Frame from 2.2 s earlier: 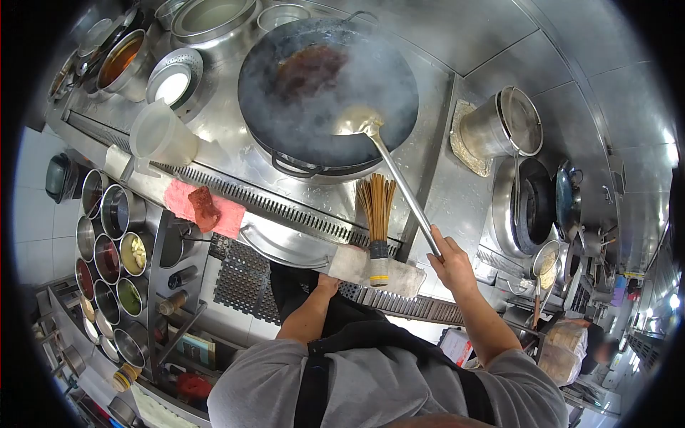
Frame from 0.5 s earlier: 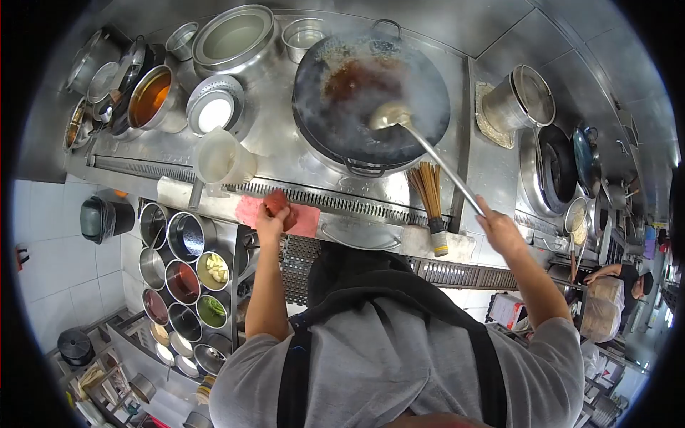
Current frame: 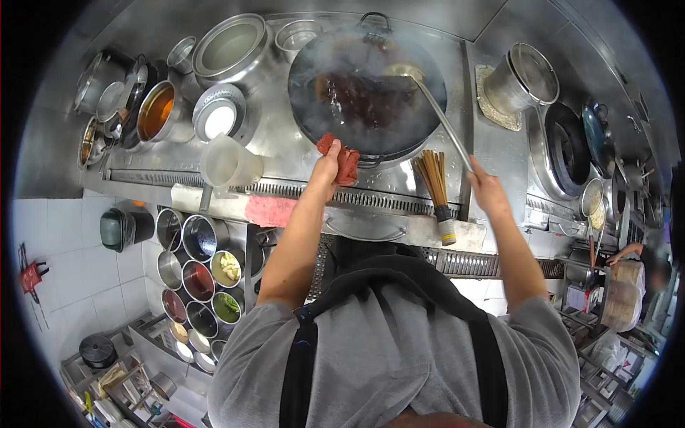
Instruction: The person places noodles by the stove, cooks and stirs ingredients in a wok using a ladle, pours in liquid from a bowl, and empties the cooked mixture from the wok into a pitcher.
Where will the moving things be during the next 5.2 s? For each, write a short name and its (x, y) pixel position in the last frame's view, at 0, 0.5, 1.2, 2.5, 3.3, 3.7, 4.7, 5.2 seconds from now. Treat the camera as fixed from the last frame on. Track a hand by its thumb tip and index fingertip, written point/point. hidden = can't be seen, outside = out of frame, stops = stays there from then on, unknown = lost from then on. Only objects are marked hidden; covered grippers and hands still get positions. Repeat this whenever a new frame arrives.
long metal ladle with wooden grip: (441, 116) (403, 123) (427, 146) (396, 119) (411, 147) (421, 118) (413, 114) (439, 162)
left hand: (341, 144)/(346, 150) (359, 155)/(360, 150) (351, 154)/(349, 151) (352, 156)/(348, 149) (350, 161)/(342, 151) (347, 149)/(342, 139) (348, 152)/(342, 143) (357, 156)/(347, 150)
right hand: (470, 174)/(472, 157) (440, 181)/(441, 160) (474, 206)/(472, 184) (415, 177)/(421, 154) (450, 211)/(451, 187) (437, 169)/(443, 153) (430, 173)/(436, 153) (482, 231)/(482, 204)

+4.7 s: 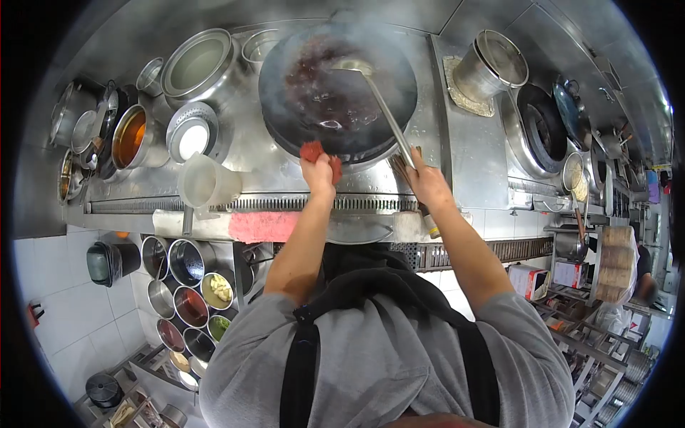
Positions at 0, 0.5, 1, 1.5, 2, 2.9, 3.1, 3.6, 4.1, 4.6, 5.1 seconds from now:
long metal ladle with wooden grip: (386, 111) (418, 155) (365, 116) (389, 131) (357, 167) (415, 90) (400, 98) (365, 157) (431, 117) (406, 161) (383, 109)
dark red cloth: (320, 158) (330, 163) (330, 164) (267, 223) (268, 222) (265, 220) (266, 221) (267, 220) (302, 180) (327, 162) (318, 156)
left hand: (325, 157)/(318, 149) (335, 160)/(324, 155) (332, 155)/(324, 151) (275, 223)/(261, 217) (275, 220)/(260, 216) (274, 220)/(260, 216) (275, 220)/(260, 216) (274, 220)/(260, 214) (301, 165)/(308, 167) (335, 159)/(334, 157) (325, 157)/(321, 152)
right hand: (410, 168)/(414, 147) (470, 218)/(467, 192) (397, 179)/(399, 156) (398, 183)/(404, 157) (394, 202)/(380, 195) (448, 172)/(450, 138) (423, 157)/(423, 128) (398, 190)/(387, 185) (457, 223)/(457, 182) (452, 231)/(450, 202) (406, 163)/(409, 143)

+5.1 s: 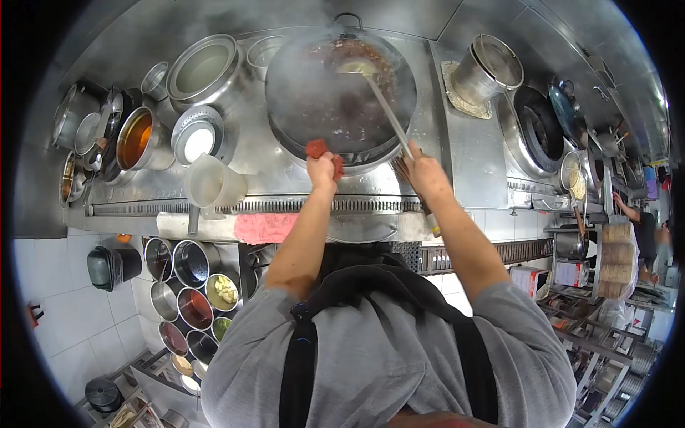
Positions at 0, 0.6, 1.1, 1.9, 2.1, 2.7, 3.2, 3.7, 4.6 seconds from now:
long metal ladle with wooden grip: (386, 110) (395, 144) (426, 120) (382, 117) (419, 119) (383, 138) (420, 120) (389, 145) (426, 151)
dark red cloth: (324, 156) (330, 165) (325, 165) (327, 164) (323, 162) (337, 167) stops
right hand: (409, 161)/(412, 142) (437, 194)/(435, 170) (454, 171)/(457, 152) (404, 161)/(407, 144) (445, 167)/(447, 151) (425, 188)/(423, 166) (447, 166)/(447, 149) (435, 197)/(430, 172) (468, 204)/(465, 179)

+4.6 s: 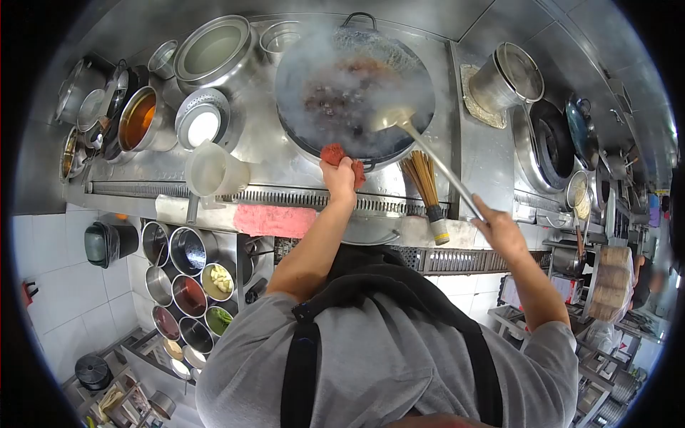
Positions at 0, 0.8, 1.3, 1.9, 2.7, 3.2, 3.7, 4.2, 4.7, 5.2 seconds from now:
long metal ladle with wooden grip: (439, 162) (411, 112) (382, 170) (433, 117) (392, 127) (391, 146) (431, 137) (395, 146) (450, 118) (400, 147)
dark red cloth: (341, 163) (281, 215) (272, 219) stops
left hand: (350, 160)/(339, 152) (289, 216)/(274, 206) (279, 219)/(256, 210) (270, 272)/(269, 273) (273, 287)/(274, 289) (273, 287)/(273, 288) (275, 273)/(275, 275) (282, 280)/(283, 280) (256, 271)/(258, 271) (195, 217)/(190, 221)
right hand: (475, 221)/(476, 195) (420, 162)/(427, 143) (406, 206)/(397, 203) (457, 202)/(446, 174) (399, 176)/(398, 162) (418, 208)/(410, 193) (461, 238)/(464, 202) (427, 204)/(426, 179) (483, 168)/(480, 146) (449, 204)/(442, 179)

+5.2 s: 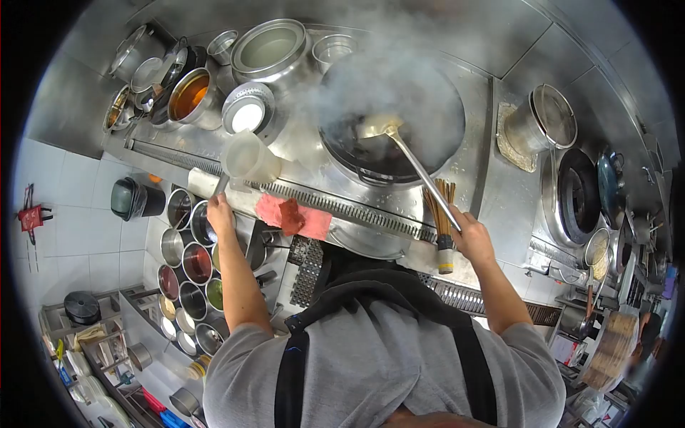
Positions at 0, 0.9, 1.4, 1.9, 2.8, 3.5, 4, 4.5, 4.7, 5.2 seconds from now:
long metal ladle with wooden grip: (418, 169) (331, 27) (263, 56) (432, 40) (488, 200) (479, 204) (508, 188) (508, 167) (508, 160) (464, 139)
translucent plastic pitcher: (249, 158) (253, 158) (247, 158) (268, 190) (416, 214) (445, 209) stops
bamboo wok brush: (443, 225) (443, 225) (443, 225) (443, 225) (450, 224) (462, 240) stops
left hand: (221, 193)/(216, 196) (242, 186)/(243, 185) (240, 187)/(239, 184) (247, 226)/(249, 209) (400, 245)/(402, 229) (403, 267)/(406, 263) (410, 282)/(418, 270) (396, 291)/(397, 286) (325, 243)/(325, 243) (299, 210)/(287, 202)
right hand: (454, 232)/(452, 207) (357, 44)/(352, 33) (262, 62)/(264, 63) (432, 52)/(433, 58) (441, 256)/(454, 237) (474, 256)/(478, 251) (497, 247)/(500, 241) (496, 230)/(498, 223) (494, 220)/(495, 216) (467, 197)/(474, 180)

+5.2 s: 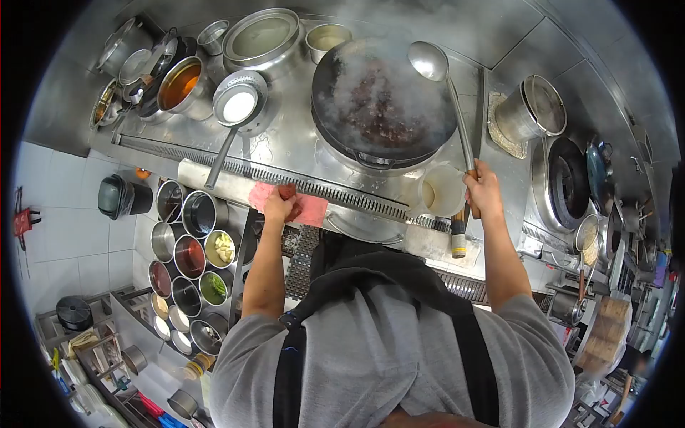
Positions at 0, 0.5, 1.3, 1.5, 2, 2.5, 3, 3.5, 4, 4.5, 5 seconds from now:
long metal ladle with wooden grip: (460, 124) (479, 122) (443, 65) (452, 64) (491, 86) (520, 134) (528, 145) (532, 149) (533, 150) (535, 147) (536, 153)
large black wok: (384, 102) (385, 100) (385, 101) (384, 101) (379, 91) (388, 96) (387, 92) (383, 88) (383, 84) (379, 81) (378, 83)
dark red cloth: (287, 199) (346, 172) (362, 159) (356, 159) (328, 152) (318, 163) (314, 164) (311, 162) (313, 163) (311, 164) (316, 172)
left hand: (295, 196)/(282, 189) (345, 156)/(354, 162) (370, 159)/(367, 151) (362, 158)/(360, 148) (332, 150)/(334, 136) (323, 166)/(328, 153) (320, 165)/(324, 154) (316, 166)/(322, 150) (318, 166)/(321, 152) (317, 168)/(320, 150) (323, 179)/(326, 153)
right hand: (466, 178)/(472, 162) (479, 183)/(484, 167) (464, 96)/(466, 91) (469, 96)/(469, 89) (496, 119)/(497, 102) (519, 171)/(526, 143) (527, 190)/(532, 160) (531, 197)/(537, 164) (533, 196)/(539, 165) (536, 195)/(542, 163) (538, 202)/(545, 169)

